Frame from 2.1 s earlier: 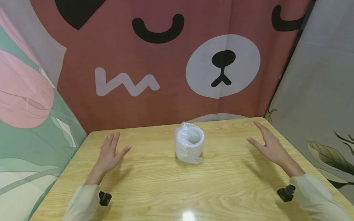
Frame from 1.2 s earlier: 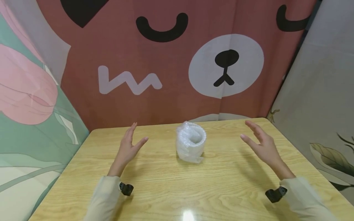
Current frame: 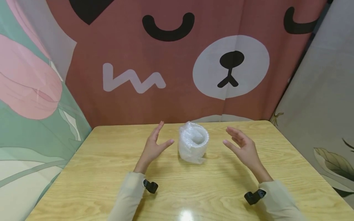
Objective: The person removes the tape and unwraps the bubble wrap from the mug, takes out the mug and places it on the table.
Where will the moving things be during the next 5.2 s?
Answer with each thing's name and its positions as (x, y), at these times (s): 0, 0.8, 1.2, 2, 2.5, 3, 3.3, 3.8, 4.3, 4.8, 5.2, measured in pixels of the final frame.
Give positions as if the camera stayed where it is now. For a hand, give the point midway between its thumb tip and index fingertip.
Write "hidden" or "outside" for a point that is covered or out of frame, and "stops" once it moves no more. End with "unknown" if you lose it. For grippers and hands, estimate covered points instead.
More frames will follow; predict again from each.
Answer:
left hand: (169, 131) (180, 135) (184, 136) (190, 138) stops
right hand: (228, 136) (218, 140) (216, 143) (212, 147) (211, 148) stops

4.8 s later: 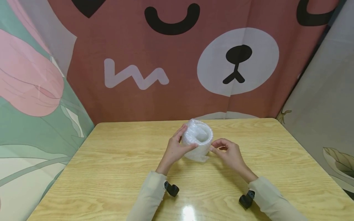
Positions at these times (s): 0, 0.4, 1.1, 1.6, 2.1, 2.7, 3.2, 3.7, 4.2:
right hand: (213, 147) (212, 148) (214, 149) (214, 152) (215, 150) (212, 151) (212, 154) (213, 156) (213, 160)

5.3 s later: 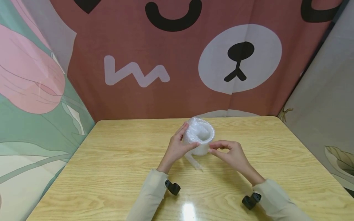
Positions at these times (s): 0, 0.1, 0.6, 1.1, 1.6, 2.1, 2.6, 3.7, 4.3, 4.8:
strip of clear tape: (196, 165) (196, 165) (196, 165) (196, 165) (196, 165) (196, 165) (196, 165) (190, 169) (186, 169) (187, 170)
left hand: (195, 133) (195, 133) (195, 133) (195, 134) (194, 135) (191, 141) (189, 143) (185, 148) (183, 146) (192, 140)
right hand: (212, 149) (212, 147) (212, 141) (214, 135) (212, 135) stops

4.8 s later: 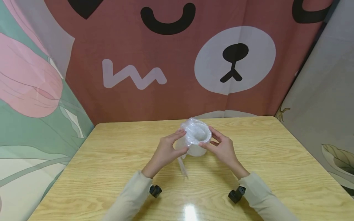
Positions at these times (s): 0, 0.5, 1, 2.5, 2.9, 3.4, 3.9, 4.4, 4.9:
strip of clear tape: (184, 170) (184, 170) (183, 170) (184, 170) (181, 170) (180, 169) (178, 169) stops
left hand: (189, 140) (194, 142) (193, 141) (184, 133) (189, 136) (197, 138) (195, 138) (192, 136) (189, 133)

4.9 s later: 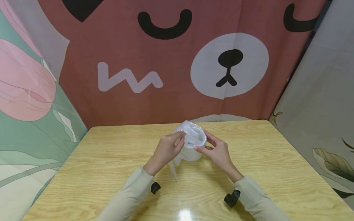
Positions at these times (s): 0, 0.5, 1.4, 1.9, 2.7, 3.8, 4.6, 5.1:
clear bubble wrap around a white mug: (190, 142) (189, 142) (188, 142) (186, 142) (183, 143) (181, 143) (179, 141) (177, 140)
strip of clear tape: (173, 173) (171, 171) (170, 171) (172, 173) (169, 172) (166, 172) stops
left hand: (186, 137) (184, 135) (182, 136) (179, 132) (172, 126) (167, 127) (160, 124) (155, 120)

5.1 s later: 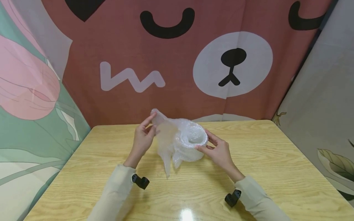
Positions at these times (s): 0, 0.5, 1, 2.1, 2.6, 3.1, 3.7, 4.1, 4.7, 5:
strip of clear tape: (167, 169) (162, 166) (153, 160) (149, 157) (147, 157) (147, 154) hidden hidden hidden hidden
left hand: (157, 119) (156, 119) (155, 123) (153, 134) (151, 138) (152, 134) (156, 130) (159, 126) (176, 127) (179, 128)

